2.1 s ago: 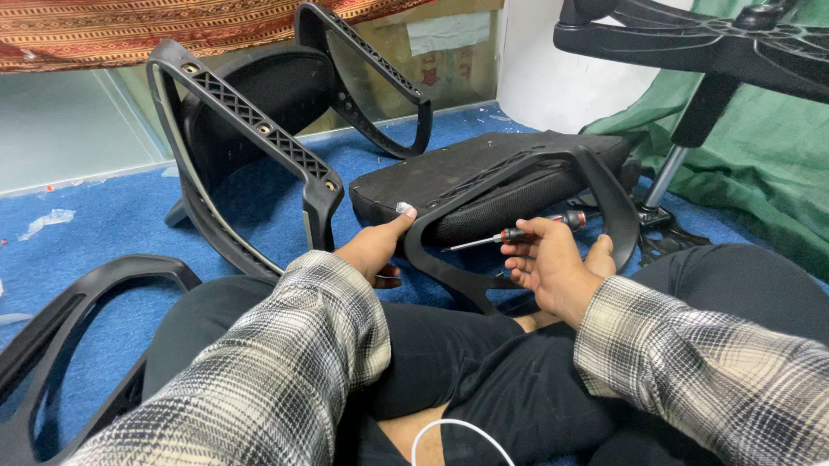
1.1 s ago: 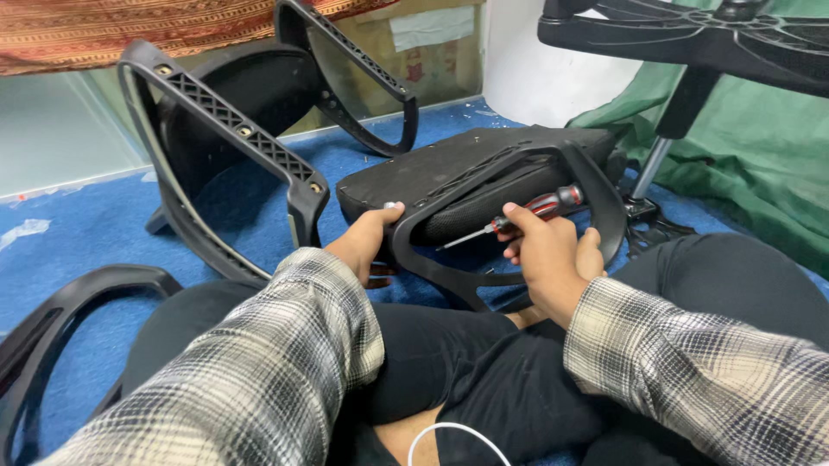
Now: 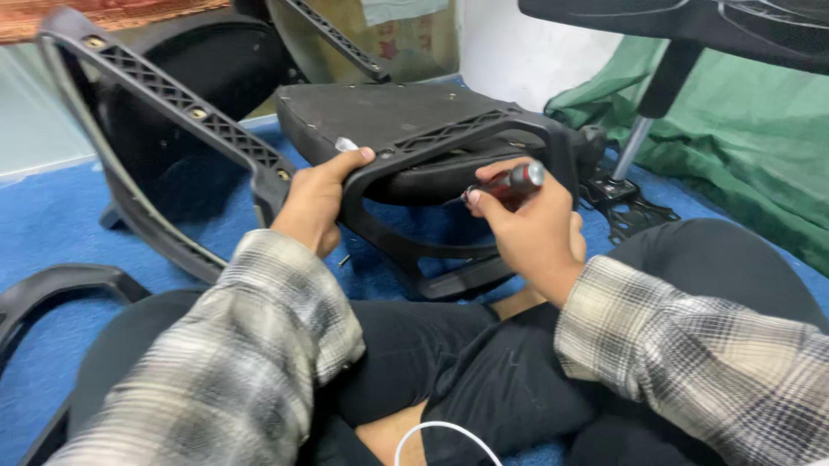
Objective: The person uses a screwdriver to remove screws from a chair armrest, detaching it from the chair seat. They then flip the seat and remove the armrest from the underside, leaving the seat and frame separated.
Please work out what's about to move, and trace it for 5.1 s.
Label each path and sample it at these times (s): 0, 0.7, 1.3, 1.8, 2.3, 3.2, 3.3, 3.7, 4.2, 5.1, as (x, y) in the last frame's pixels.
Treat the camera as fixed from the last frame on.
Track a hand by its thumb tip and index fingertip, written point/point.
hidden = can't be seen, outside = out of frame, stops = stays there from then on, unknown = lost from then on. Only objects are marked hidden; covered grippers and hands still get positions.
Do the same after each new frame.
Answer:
red and black screwdriver: (499, 189) (423, 90) (419, 100) (403, 90) (379, 91) (365, 89) (350, 93) (347, 84) (353, 102) (396, 115)
black chair seat with armrests: (421, 136) (408, 177) (401, 178) (400, 178) (389, 185) stops
left hand: (363, 151)/(368, 161) (393, 204)/(402, 227) (395, 206)/(409, 224) (392, 204)/(402, 226) (393, 204)/(403, 228) (394, 202)/(403, 225) (392, 201)/(403, 223) (390, 201)/(400, 224) (391, 200)/(402, 226) (398, 205)/(409, 228)
right hand: (472, 193)/(482, 175) (406, 94)/outside (401, 112)/(426, 12) (384, 109)/(408, 8) (359, 99)/(365, 11) (346, 101)/(323, 14) (353, 116)/(321, 39) (338, 103)/(320, 28) (351, 97)/(317, 42) (357, 16)/(363, 32)

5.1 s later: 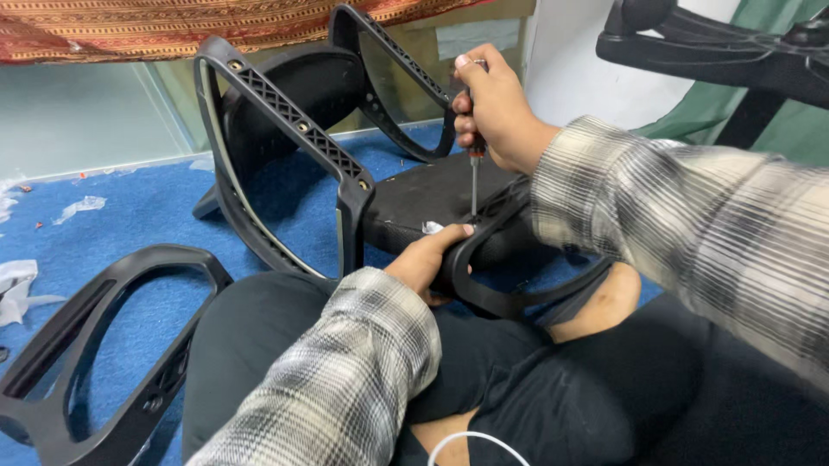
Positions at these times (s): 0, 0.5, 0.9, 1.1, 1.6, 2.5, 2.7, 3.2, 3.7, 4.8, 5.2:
red and black screwdriver: (477, 145) (485, 147) (505, 141) (510, 140) (520, 118) (527, 152) (492, 130) (487, 124) (472, 116) (491, 119) (470, 121)
black chair seat with armrests: (460, 201) (459, 197) (479, 197) (479, 193) (486, 183) (472, 188) (465, 191) (469, 194) stops
left hand: (466, 227)/(472, 248) (466, 224)/(469, 252) (463, 223)/(467, 241) (447, 210)/(447, 241) (441, 186)/(443, 193) (419, 203)/(431, 214) (434, 208)/(444, 231) (444, 211)/(452, 235) (445, 211)/(453, 227) (455, 214)/(468, 235) (455, 215)/(467, 226)
right hand: (456, 56)/(458, 70) (480, 51)/(498, 89) (508, 84)/(512, 100) (508, 90)/(517, 104) (527, 72)/(530, 80) (540, 122)/(557, 112) (487, 100)/(507, 54) (480, 97)/(493, 43) (456, 100)/(468, 45) (470, 92)/(482, 48) (443, 106)/(448, 64)

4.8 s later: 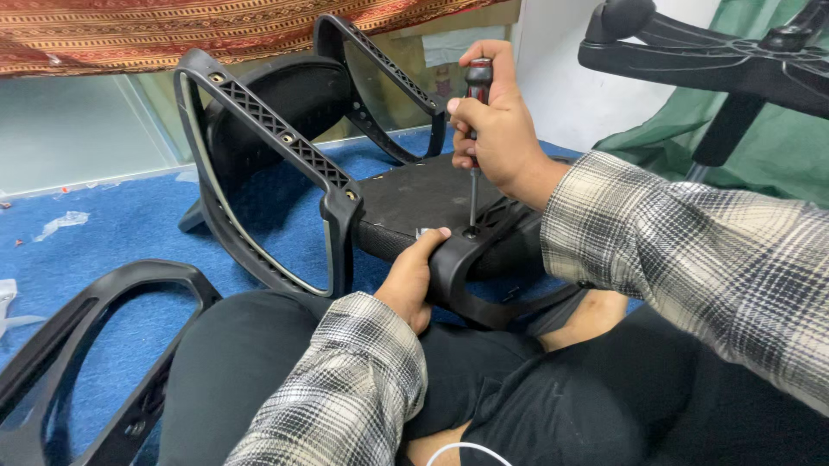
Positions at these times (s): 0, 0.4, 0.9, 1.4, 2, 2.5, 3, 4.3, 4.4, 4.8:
red and black screwdriver: (475, 136) (454, 139) (492, 162) (496, 154) (440, 155) (482, 140) (471, 138) (482, 142) (475, 147) (506, 156)
right hand: (453, 109)/(464, 66) (427, 124)/(430, 82) (488, 66)/(502, 88) (488, 58)/(497, 74) (393, 106)/(405, 113) (467, 104)/(501, 63) (458, 115)/(463, 62) (463, 38)/(468, 61) (467, 48)/(468, 77) (526, 47)/(522, 73)

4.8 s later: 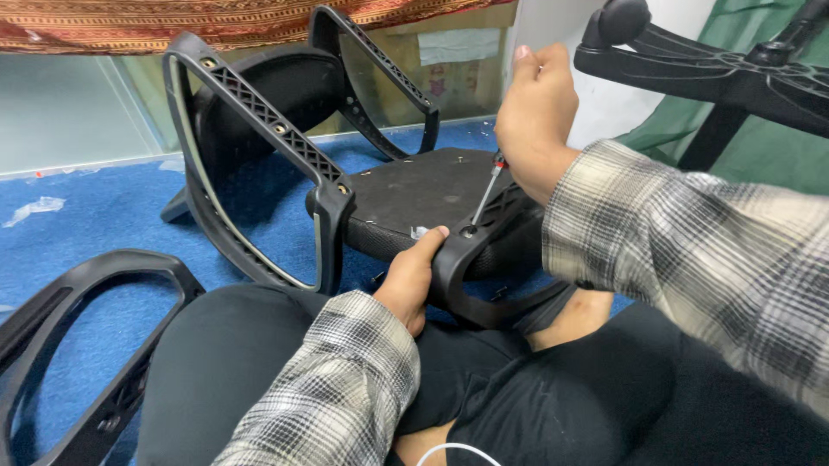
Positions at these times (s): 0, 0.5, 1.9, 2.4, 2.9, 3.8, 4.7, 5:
red and black screwdriver: (501, 155) (466, 150) hidden hidden hidden hidden (498, 292) (537, 158)
black chair seat with armrests: (447, 203) (441, 204) (461, 137) (459, 143) (407, 159) (389, 135) (419, 140) (419, 132)
left hand: (439, 230)/(455, 248) (439, 229)/(453, 243) (430, 114)/(429, 117) (371, 90)/(370, 122) (350, 155)/(309, 172) (403, 108)/(345, 121) (425, 124)/(360, 47) (422, 137)/(356, 82)
right hand: (526, 45)/(521, 72) (442, 57)/(462, 83) (552, 174)/(581, 158) (545, 171)/(573, 177) (495, 210)/(522, 203) (434, 221)/(477, 223) (462, 237)/(465, 231) (586, 174)/(554, 174)

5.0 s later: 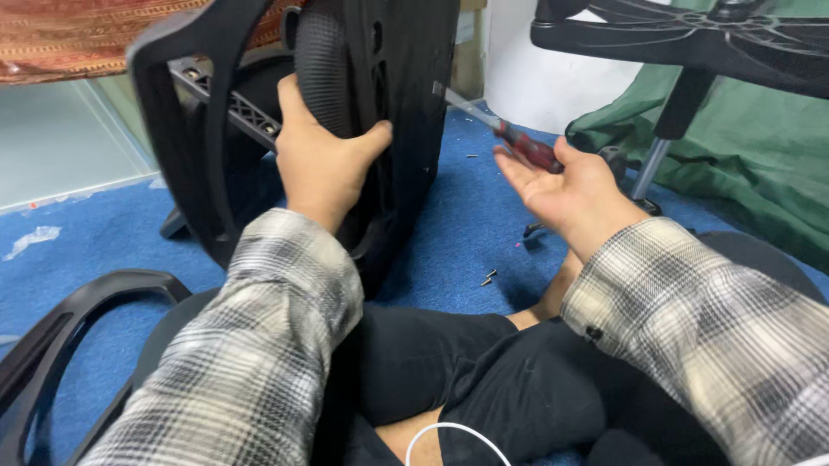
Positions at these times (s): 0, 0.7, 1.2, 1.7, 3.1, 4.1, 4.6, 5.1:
red and black screwdriver: (510, 136) (430, 103) (430, 112) (432, 108) (457, 76) (449, 68) (449, 92) (468, 77)
black chair seat with armrests: (382, 123) (367, 107) (371, 113) (374, 107) (379, 110) (388, 106) (384, 113) (390, 108)
left hand: (385, 128)/(313, 79) (350, 138)/(293, 85) (347, 144)/(293, 84) (346, 146)/(298, 90) (358, 114)/(268, 38) (358, 120)/(277, 34) stops
right hand: (560, 147)/(530, 151) (445, 113)/(436, 119) (453, 97)/(422, 142) (455, 94)/(423, 134) (480, 61)/(466, 113) (482, 58)/(468, 75) (461, 80)/(443, 105) (510, 33)/(473, 78)

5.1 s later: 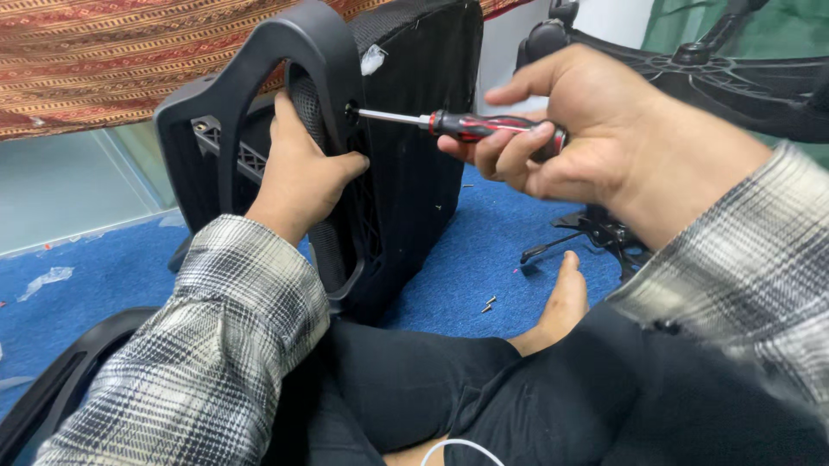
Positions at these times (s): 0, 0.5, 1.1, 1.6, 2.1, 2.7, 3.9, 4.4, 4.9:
red and black screwdriver: (456, 124) (440, 137) (438, 138) (435, 136) (443, 134) (445, 135) (444, 143) (424, 137) (432, 133)
left hand: (360, 165)/(282, 85) (357, 164)/(279, 84) (359, 166)/(292, 91) (361, 166)/(286, 88) (357, 165)/(286, 90) (353, 163)/(288, 101) (349, 166)/(279, 97) (351, 167)/(279, 96) (353, 167)/(277, 89)
right hand: (490, 86)/(460, 124) (452, 133)/(449, 114) (435, 148)/(438, 154) (465, 132)/(458, 135) (465, 119)/(446, 147) (458, 120)/(441, 151) (473, 120)/(438, 150) (431, 154)/(424, 105) (459, 133)/(445, 118)

